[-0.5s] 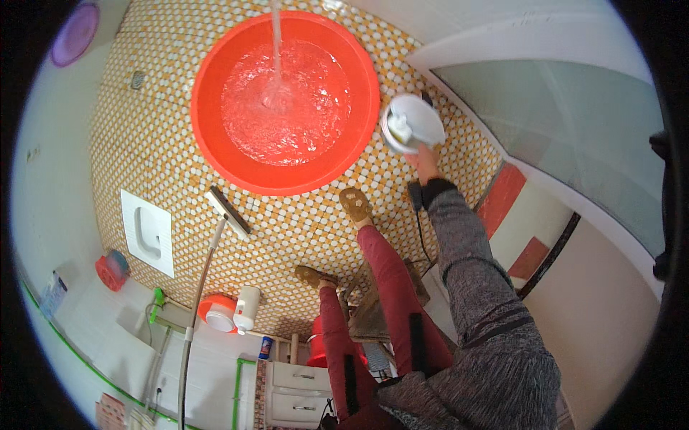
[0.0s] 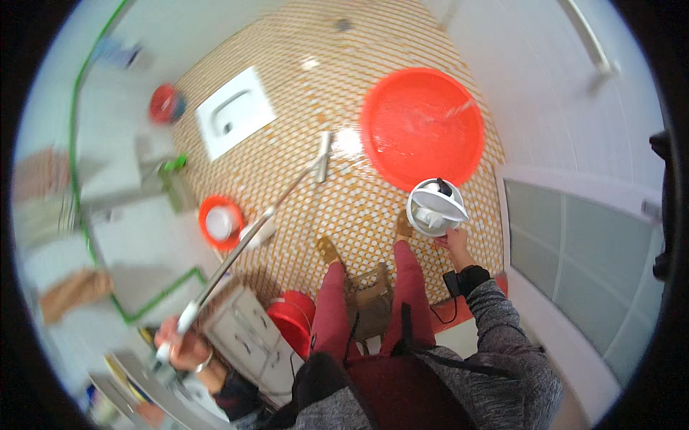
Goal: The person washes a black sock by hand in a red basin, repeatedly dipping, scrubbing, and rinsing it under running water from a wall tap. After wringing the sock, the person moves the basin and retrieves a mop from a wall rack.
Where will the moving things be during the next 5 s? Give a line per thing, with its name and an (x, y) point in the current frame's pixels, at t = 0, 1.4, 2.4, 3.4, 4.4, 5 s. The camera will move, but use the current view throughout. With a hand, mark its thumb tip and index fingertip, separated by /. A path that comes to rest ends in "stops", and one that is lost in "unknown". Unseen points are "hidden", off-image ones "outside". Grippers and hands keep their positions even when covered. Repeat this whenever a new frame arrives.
large red plastic basin: (422, 130) (422, 130) (422, 130) (421, 134) (429, 144) (409, 178)
long-handled sponge mop: (239, 249) (215, 269) (270, 216) (288, 161) (276, 166) (264, 165)
small white lidded trash bin: (436, 207) (138, 359) hidden hidden hidden hidden
left hand: (174, 336)/(168, 334) (237, 321)/(231, 320) (200, 275)/(191, 262) (137, 266)/(147, 261) (140, 279)/(149, 284) (135, 271)/(141, 275)
right hand: (447, 227)/(444, 227) (148, 338)/(159, 336) (593, 124)/(597, 122) (425, 190)/(430, 189) (429, 188)/(428, 188) (400, 235)/(391, 233)

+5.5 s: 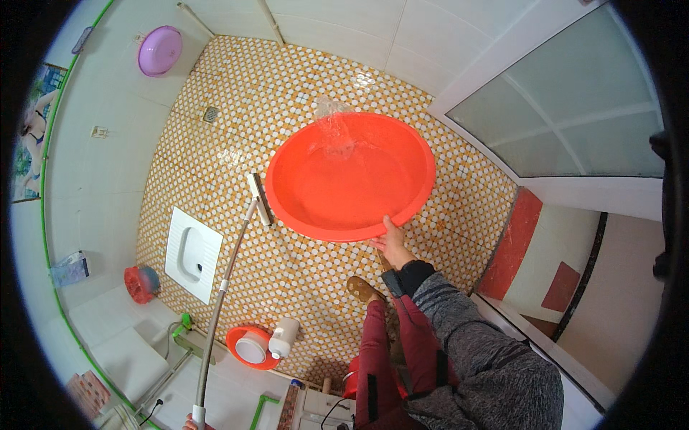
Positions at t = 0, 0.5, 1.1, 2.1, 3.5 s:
large red plastic basin: (350, 176) (354, 187) (317, 126) (321, 117) (321, 117)
long-handled sponge mop: (220, 298) (223, 297) (222, 289) (415, 275) (364, 229)
left hand: outside outside outside (312, 379)/(306, 356) (348, 336)/(332, 325)
right hand: (386, 215)/(380, 223) (396, 234)/(394, 239) (361, 149)/(361, 143) (422, 258)/(422, 254) (357, 203)/(370, 199)

